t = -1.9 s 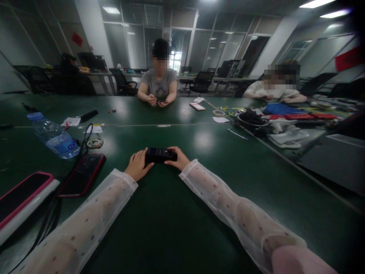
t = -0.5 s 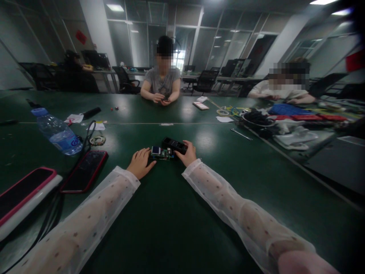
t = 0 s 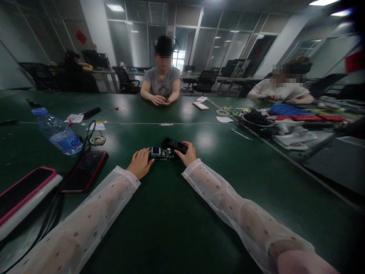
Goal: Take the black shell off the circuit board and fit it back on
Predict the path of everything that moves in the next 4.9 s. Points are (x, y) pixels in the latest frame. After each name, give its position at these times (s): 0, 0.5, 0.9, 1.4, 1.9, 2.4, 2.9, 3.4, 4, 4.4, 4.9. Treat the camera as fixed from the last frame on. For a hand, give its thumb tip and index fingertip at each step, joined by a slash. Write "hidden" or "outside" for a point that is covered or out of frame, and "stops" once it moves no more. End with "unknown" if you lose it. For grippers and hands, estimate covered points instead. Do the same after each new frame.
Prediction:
black plastic shell: (175, 145) (174, 145) (171, 142) (166, 148) (164, 151) (162, 153) (161, 154) (158, 155) (154, 142) (143, 141) (144, 145)
left hand: (154, 159)/(152, 151) (153, 159)/(152, 151) (153, 159)/(152, 151) (152, 159)/(151, 152) (153, 161)/(150, 150) (154, 161)/(151, 147) (155, 159)/(155, 147) (153, 161)/(155, 147) (150, 153)/(144, 141) (142, 150)/(136, 141) (142, 153)/(139, 143)
right hand: (176, 151)/(182, 143) (176, 152)/(181, 144) (175, 149)/(181, 139) (171, 154)/(174, 142) (170, 156)/(172, 144) (168, 160)/(171, 146) (168, 161)/(169, 146) (182, 148)/(181, 142) (182, 151)/(181, 146) stops

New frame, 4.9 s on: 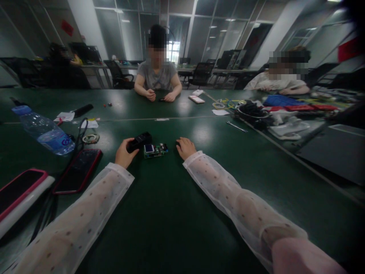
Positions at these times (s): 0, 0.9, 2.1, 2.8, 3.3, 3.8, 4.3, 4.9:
black plastic shell: (139, 142) (138, 137) (156, 147) (155, 148) (153, 148) (155, 148) (159, 151) (160, 152)
left hand: (138, 150)/(134, 140) (138, 144)/(129, 132) (150, 153)/(150, 145) (152, 156)/(149, 142) (150, 153)/(146, 140) (156, 161)/(160, 147) (156, 158)/(161, 143) (158, 160)/(158, 144)

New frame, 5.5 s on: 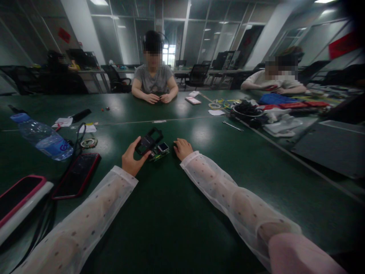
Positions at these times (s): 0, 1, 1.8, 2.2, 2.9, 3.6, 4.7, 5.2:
black plastic shell: (148, 142) (139, 145) (137, 143) (156, 145) (157, 148) (158, 151) stops
left hand: (149, 153)/(140, 138) (140, 151)/(134, 141) (139, 148)/(132, 138) (155, 154)/(148, 139) (157, 157)/(152, 141) (157, 160)/(153, 146) stops

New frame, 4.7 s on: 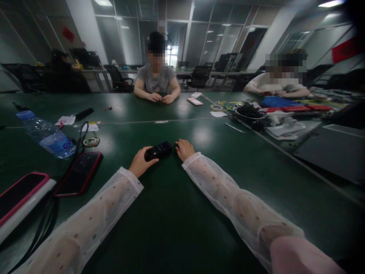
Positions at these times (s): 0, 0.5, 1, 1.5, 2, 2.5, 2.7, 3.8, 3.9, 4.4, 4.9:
black plastic shell: (158, 151) (158, 151) (144, 138) (142, 144) (142, 144) (142, 144) (141, 144) (160, 147) (160, 148) (161, 152) (160, 152)
left hand: (157, 160)/(153, 148) (157, 159)/(154, 148) (144, 147)/(135, 137) (143, 151)/(137, 143) (143, 151)/(136, 142) (143, 151)/(137, 142) (143, 149)/(136, 141) (157, 156)/(154, 143) (157, 156)/(154, 143) (159, 159)/(156, 146) (158, 161)/(154, 149)

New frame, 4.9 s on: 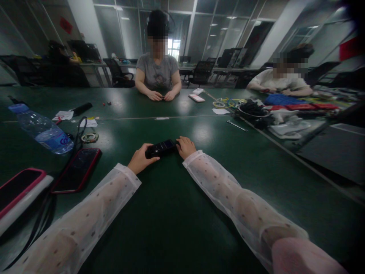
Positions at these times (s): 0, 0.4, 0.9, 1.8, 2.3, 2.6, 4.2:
black plastic shell: (160, 149) (159, 149) (159, 149) (158, 146) (139, 136) (139, 139) (143, 138)
left hand: (158, 158)/(154, 146) (157, 158)/(153, 146) (157, 158)/(153, 146) (156, 155)/(152, 144) (140, 144)/(132, 136) stops

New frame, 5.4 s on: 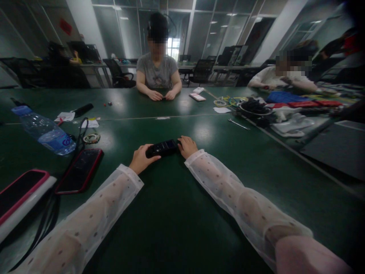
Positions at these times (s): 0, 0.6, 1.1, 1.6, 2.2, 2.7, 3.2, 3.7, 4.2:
black plastic shell: (161, 149) (162, 149) (162, 149) (160, 146) (142, 140) (142, 141) (143, 141) (144, 139) (148, 137)
left hand: (159, 157)/(154, 147) (159, 157)/(155, 147) (160, 157)/(156, 146) (159, 154)/(155, 143) (143, 146)/(135, 139) (142, 146)/(135, 140) (143, 146)/(136, 140) (143, 145)/(137, 138) (146, 145)/(141, 137)
right hand: (179, 144)/(178, 140) (179, 144)/(178, 140) (179, 144)/(178, 140) (179, 144)/(178, 140) (180, 144)/(178, 140) (175, 153)/(175, 137) (171, 156)/(170, 145) (170, 155)/(171, 145) (171, 151)/(171, 142)

